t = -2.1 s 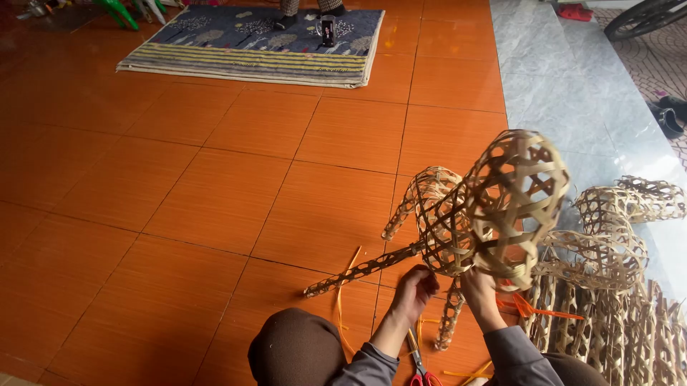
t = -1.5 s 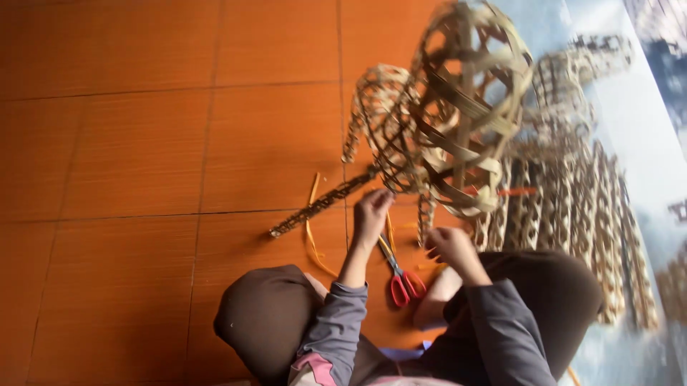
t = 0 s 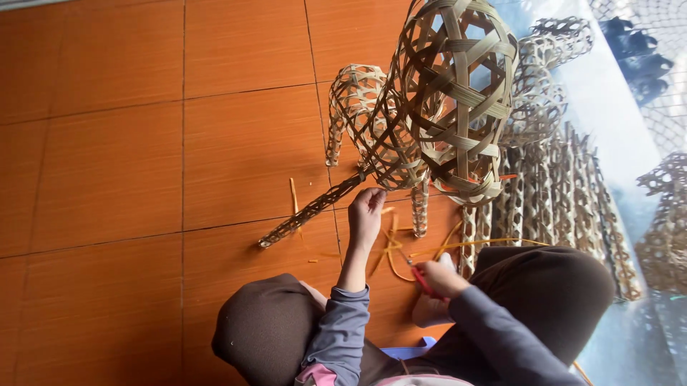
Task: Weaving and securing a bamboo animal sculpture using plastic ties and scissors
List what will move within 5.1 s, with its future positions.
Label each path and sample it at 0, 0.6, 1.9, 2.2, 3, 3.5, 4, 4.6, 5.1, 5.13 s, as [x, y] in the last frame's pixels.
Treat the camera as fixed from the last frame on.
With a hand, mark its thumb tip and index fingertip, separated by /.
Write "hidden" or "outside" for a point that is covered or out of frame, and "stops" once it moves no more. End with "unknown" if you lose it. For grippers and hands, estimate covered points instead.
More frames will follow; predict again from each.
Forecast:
woven bamboo horse: [408, 129] [410, 122] [429, 119] [408, 125] [410, 122] [417, 119] [415, 124] [413, 130] [424, 112] [419, 112]
woven bamboo leg tube: [311, 210] [311, 210] [316, 213] [313, 211] [281, 232] [295, 229] [285, 231] [285, 234] [311, 236] [311, 234]
red-handled scissors: [421, 277] [510, 254] [410, 273] stops
left hand: [383, 193]/[386, 195] [386, 189]/[387, 190] [356, 192]/[337, 167] [366, 193]/[362, 185] [372, 169]/[370, 181] [377, 160]/[378, 175] [375, 167]/[371, 193] [399, 173]/[388, 198] [384, 165]/[381, 186] [382, 164]/[379, 184]
right hand: [416, 282]/[422, 279] [489, 254]/[490, 266] [468, 219]/[449, 220] [444, 158]/[448, 110] [406, 132]/[426, 117] [426, 116]/[447, 97] [431, 124]/[439, 97] [433, 134]/[433, 103] [424, 127]/[445, 96] [419, 131]/[439, 95]

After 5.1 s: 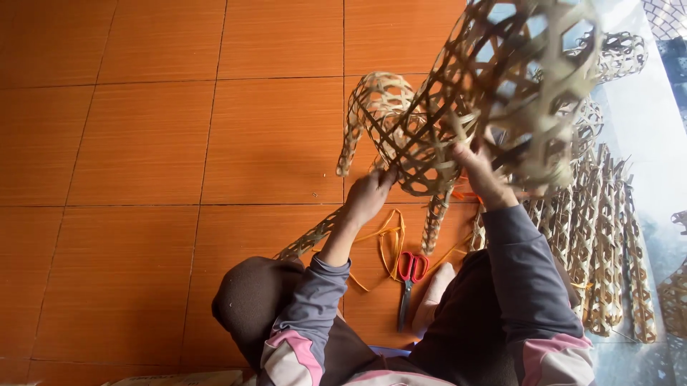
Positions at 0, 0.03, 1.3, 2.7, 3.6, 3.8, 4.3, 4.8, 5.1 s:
woven bamboo horse: [445, 123] [441, 123] [455, 119] [433, 124] [408, 133] [401, 117] [390, 114] [390, 115] [396, 121]
woven bamboo leg tube: [320, 231] [320, 229] hidden [354, 225] [361, 202] [361, 208] [352, 211] stops
left hand: [398, 172]/[393, 192] [396, 171]/[392, 190] [402, 176]/[395, 200] [382, 172]/[387, 173] [366, 154]/[380, 166] [368, 147]/[381, 167] [355, 153]/[365, 173] stops
right hand: [440, 140]/[469, 110] [435, 143]/[462, 108] [473, 137]/[476, 102] [463, 142]/[473, 107] [415, 151]/[443, 122] [406, 152]/[439, 120] [402, 158]/[437, 123] [403, 164]/[426, 130] [398, 148]/[410, 112]

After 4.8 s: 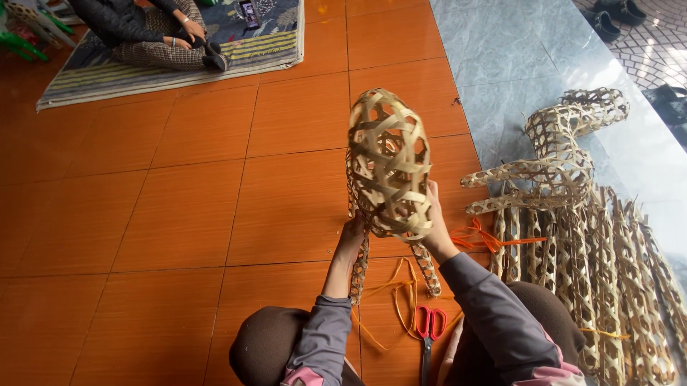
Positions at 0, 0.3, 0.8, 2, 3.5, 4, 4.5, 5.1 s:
left hand: [360, 203]/[370, 226] [362, 207]/[372, 227] [365, 207]/[372, 226] [357, 212]/[356, 235] [367, 212]/[371, 231] [364, 211]/[360, 232] [365, 211]/[362, 233] [367, 209]/[379, 224]
right hand: [399, 211]/[416, 181] [392, 197]/[399, 167] [421, 198]/[416, 177] [362, 131]/[370, 122] [412, 248]/[415, 200] [419, 231]/[423, 204] [423, 234]/[425, 208] [432, 228]/[430, 198]

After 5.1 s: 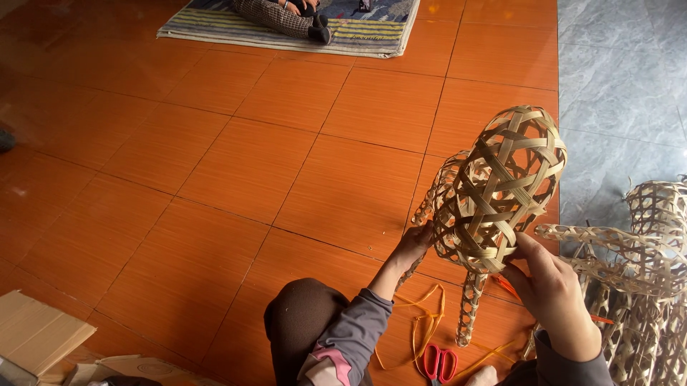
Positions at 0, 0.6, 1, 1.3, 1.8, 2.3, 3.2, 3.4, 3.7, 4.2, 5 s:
woven bamboo horse: [476, 206] [478, 209] [486, 206] [463, 216] [459, 232] [462, 230] [416, 156] [394, 154] [401, 159] [435, 175] [387, 164]
woven bamboo leg tube: [409, 270] [411, 268] [409, 275] [412, 277] [404, 287] [409, 286] [409, 257] [402, 265] [397, 269] [418, 300] [390, 277]
yellow-orange plastic tie: [428, 317] [428, 317] [428, 317] [428, 317] [428, 317] [428, 317] [428, 317] [428, 317] [434, 314] [474, 283] [533, 238]
left hand: [433, 222]/[438, 241] [432, 223]/[423, 242] [438, 223]/[449, 232] [442, 236]/[451, 254] [438, 251]/[438, 262] [443, 244]/[435, 247] [410, 210]/[412, 196] [400, 204]/[403, 194] [399, 210]/[403, 204] [429, 227]/[435, 222] [388, 214]/[391, 203]
right hand: [502, 266]/[513, 235] [503, 280]/[515, 239] [499, 227]/[503, 203] [486, 215]/[500, 199] [471, 219]/[490, 207] [495, 241]/[507, 232] [459, 271]/[463, 275] unknown

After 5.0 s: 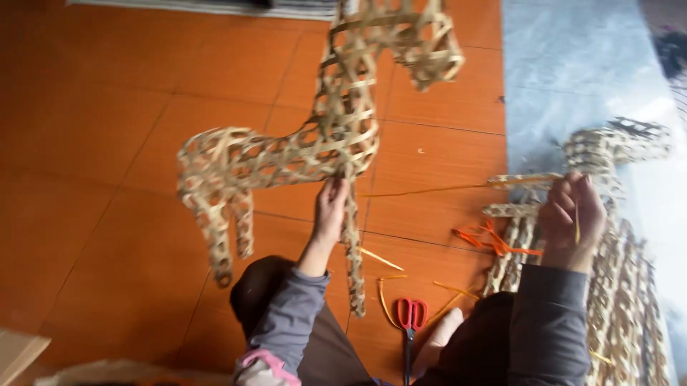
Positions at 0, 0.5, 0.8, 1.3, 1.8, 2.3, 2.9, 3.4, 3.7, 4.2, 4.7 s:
woven bamboo horse: [338, 129] [359, 141] [374, 145] [386, 151] [388, 150] [390, 150] [403, 156] [406, 156] [403, 164] [395, 165] [393, 167]
woven bamboo leg tube: [353, 244] [368, 243] [371, 250] [371, 262] [370, 260] [374, 262] [373, 269] [379, 274] stops
yellow-orange plastic tie: [483, 186] [598, 169] [457, 186] [413, 185] [398, 183] [411, 175] [372, 208] [347, 227] [351, 228] [343, 234] [340, 231]
left hand: [345, 181]/[347, 170] [361, 186]/[364, 176] [369, 191]/[374, 183] [375, 197]/[380, 190] [376, 199]/[382, 195] [379, 198]/[384, 192] [389, 195]/[395, 190] [384, 203]/[393, 201] [378, 208]/[385, 204] [368, 212]/[372, 212] [379, 207]/[373, 219]
right hand: [579, 178]/[573, 186] [541, 175]/[532, 177] [418, 214]/[416, 207] [402, 208]/[402, 210] [406, 212]/[406, 209] [412, 208]/[413, 206] [397, 205]/[392, 207] [384, 208]/[395, 221] [383, 210]/[391, 221] [375, 217]/[391, 206] [374, 222]/[392, 228]

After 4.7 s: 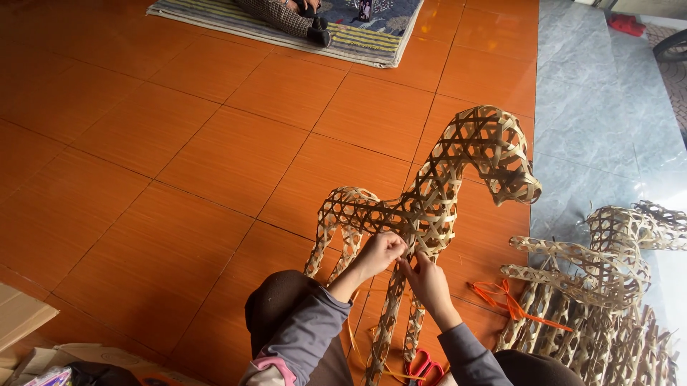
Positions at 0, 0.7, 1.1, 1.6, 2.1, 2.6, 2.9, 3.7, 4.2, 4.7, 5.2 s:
woven bamboo leg tube: [389, 316] [388, 320] [393, 317] [399, 324] [399, 329] [393, 326] [398, 325] stops
yellow-orange plastic tie: [408, 255] [412, 252] [401, 248] [397, 268] [401, 273] [388, 269] [400, 248] [417, 258] [421, 250] [412, 247] [409, 247]
left hand: [404, 248]/[397, 258] [416, 261]/[415, 257] [400, 260]/[416, 251] [407, 258]/[398, 254] [398, 249]/[401, 255] [389, 249]/[382, 254] [405, 246]/[398, 254] [408, 254]/[418, 254] [408, 250]/[413, 250] [408, 244]/[412, 244] [404, 250]/[407, 229]
right hand: [398, 261]/[413, 271] [410, 263]/[410, 255] [418, 250]/[409, 238] [411, 262]/[416, 262] [417, 256]/[410, 250] [420, 256]/[422, 259] [423, 253]/[422, 253] [413, 261]/[417, 257] [429, 248]/[428, 246] [414, 251]/[410, 247] [412, 251]/[410, 248]

